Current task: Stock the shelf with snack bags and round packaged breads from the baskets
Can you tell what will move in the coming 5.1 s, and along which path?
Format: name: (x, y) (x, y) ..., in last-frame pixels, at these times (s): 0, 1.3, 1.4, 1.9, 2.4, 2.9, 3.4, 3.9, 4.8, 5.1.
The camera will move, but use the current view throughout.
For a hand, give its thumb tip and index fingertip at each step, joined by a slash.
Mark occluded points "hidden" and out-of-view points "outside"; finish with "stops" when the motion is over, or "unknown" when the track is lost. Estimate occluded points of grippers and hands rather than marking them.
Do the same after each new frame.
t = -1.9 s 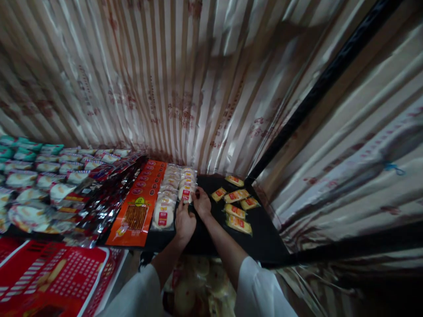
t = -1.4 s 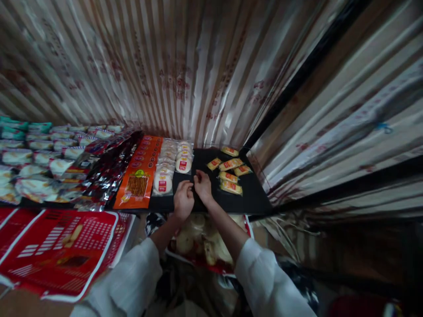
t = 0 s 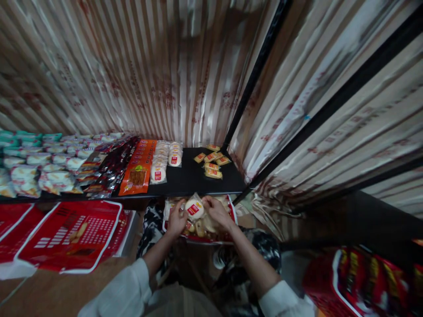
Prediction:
round packaged bread with red label: (194, 209) (177, 168) (176, 166) (175, 163) stops
round packaged bread with red label: hidden hidden hidden hidden hidden hidden (183, 220) (189, 211) (183, 181) (177, 173)
left hand: (185, 212)/(185, 201) (180, 178)/(180, 170) (179, 176)/(179, 168) (178, 175)/(177, 167) (178, 178)/(181, 170) (172, 211)/(177, 208) (176, 222)/(179, 211) (181, 214)/(181, 204) (176, 194)/(176, 185) (178, 188)/(179, 178)
right hand: (203, 202)/(201, 205) (182, 168)/(182, 167) (181, 166)/(181, 164) (180, 162)/(181, 160) (182, 162)/(185, 159) (184, 206)/(182, 204) (189, 216)/(185, 212) (198, 205)/(193, 203) (188, 179)/(189, 181) (182, 170)/(183, 173)

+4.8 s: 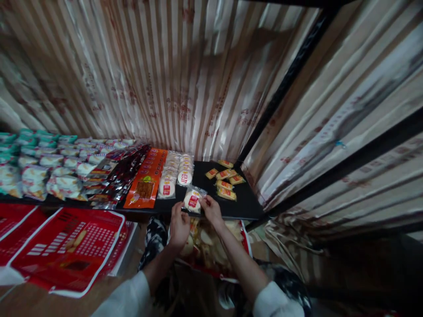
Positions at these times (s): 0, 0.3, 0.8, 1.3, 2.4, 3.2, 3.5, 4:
round packaged bread with red label: (194, 201) (187, 190) (185, 184) stops
round packaged bread with red label: hidden hidden hidden hidden (179, 232) (182, 224) (183, 218) (189, 198)
left hand: (184, 215)/(185, 203) (187, 207)/(188, 195) (187, 201)/(188, 189) (188, 202)/(190, 191) (175, 231)/(173, 224) (174, 222)/(175, 218) (175, 213)/(177, 209) (180, 204)/(180, 193)
right hand: (199, 198)/(199, 201) (192, 187)/(193, 190) (190, 181)/(190, 183) (190, 181)/(192, 180) (186, 236)/(183, 228) (187, 232)/(187, 223) (188, 223)/(187, 217) (194, 199)/(193, 199)

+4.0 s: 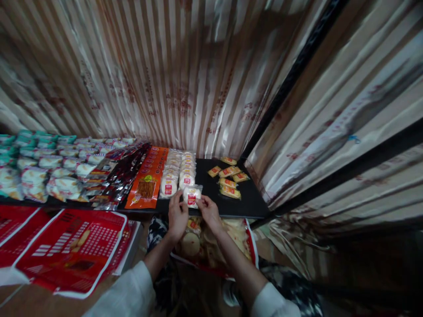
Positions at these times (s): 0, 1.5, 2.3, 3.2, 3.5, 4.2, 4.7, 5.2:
round packaged bread with red label: (192, 197) (188, 189) stops
round packaged bread with red label: hidden (190, 243) (186, 244) (171, 226) (169, 228) (168, 195) stops
right hand: (196, 199)/(196, 198) (199, 246)/(196, 240) (195, 246)/(190, 240) (179, 222)/(179, 212) (173, 229)/(168, 214) (171, 198)/(174, 197) (173, 197)/(177, 191) (181, 210)/(181, 201)

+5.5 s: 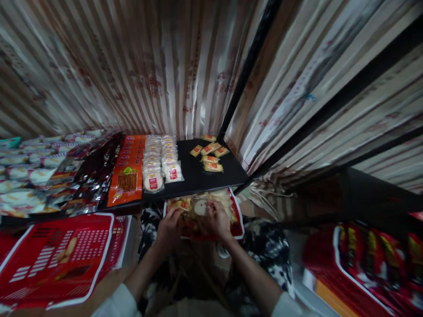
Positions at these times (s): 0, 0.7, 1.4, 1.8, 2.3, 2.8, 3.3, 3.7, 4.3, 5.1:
round packaged bread with red label: hidden (211, 213) (206, 210) (200, 206) (202, 213) (198, 234) (193, 236) (188, 229) (179, 183) (173, 178)
left hand: (178, 217)/(184, 211) (208, 223)/(207, 211) (207, 212)/(201, 206) (197, 205)/(196, 205) (198, 210)/(194, 209) (196, 243)/(195, 239) (197, 246)/(192, 245) (189, 232)/(185, 222) (171, 196)/(169, 185) (167, 194)/(173, 183)
right hand: (209, 206)/(205, 202) (218, 216)/(213, 205) (214, 212)/(208, 206) (213, 207)/(208, 203) (209, 210)/(206, 208) (206, 220)/(201, 217) (198, 237)/(194, 230) (192, 226)/(189, 220) (183, 184)/(185, 181) (177, 178)/(181, 169)

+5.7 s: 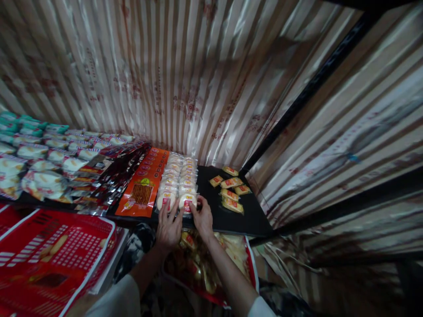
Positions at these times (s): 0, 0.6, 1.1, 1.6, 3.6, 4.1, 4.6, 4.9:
round packaged bread with red label: hidden hidden hidden hidden hidden (208, 242) (202, 253) (202, 253)
left hand: (179, 219)/(185, 208) (179, 219)/(184, 205) (189, 253)/(199, 247) (209, 300)/(212, 282) (205, 228)/(199, 216) (203, 251)/(202, 238) (185, 264)/(192, 240) (180, 255)/(183, 236)
right hand: (191, 203)/(197, 197) (192, 203)/(196, 197) (225, 260)/(219, 253) (232, 279)/(232, 264) (218, 235)/(219, 236) (214, 251)/(213, 241) (213, 267)/(212, 246) (213, 271)/(210, 251)

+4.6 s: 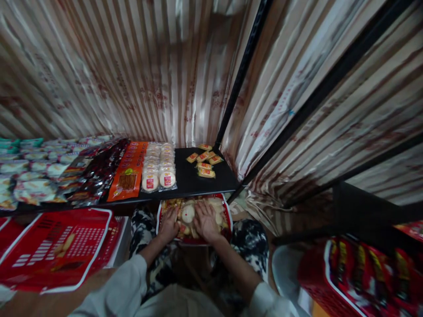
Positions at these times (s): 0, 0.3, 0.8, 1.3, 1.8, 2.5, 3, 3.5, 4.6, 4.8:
round packaged bread with red label: (188, 213) (188, 213) (172, 218) (179, 211) (169, 209) (158, 206) (165, 215) (158, 207) (150, 187) (150, 186)
left hand: (175, 225)/(179, 208) (169, 220)/(171, 206) (169, 211)/(170, 206) (171, 210)/(171, 208) (164, 211)/(160, 211) (149, 216)/(153, 211) (156, 218)/(158, 208) (153, 207)/(151, 203) (152, 192)/(150, 184) (152, 191)/(150, 183)
right hand: (195, 220)/(194, 207) (195, 222)/(192, 210) (174, 233)/(172, 213) (182, 215)/(180, 212) (170, 209)/(171, 207) (162, 199)/(163, 195) (168, 207)/(169, 202) (161, 203)/(164, 199) (166, 185)/(166, 176) (168, 185)/(168, 176)

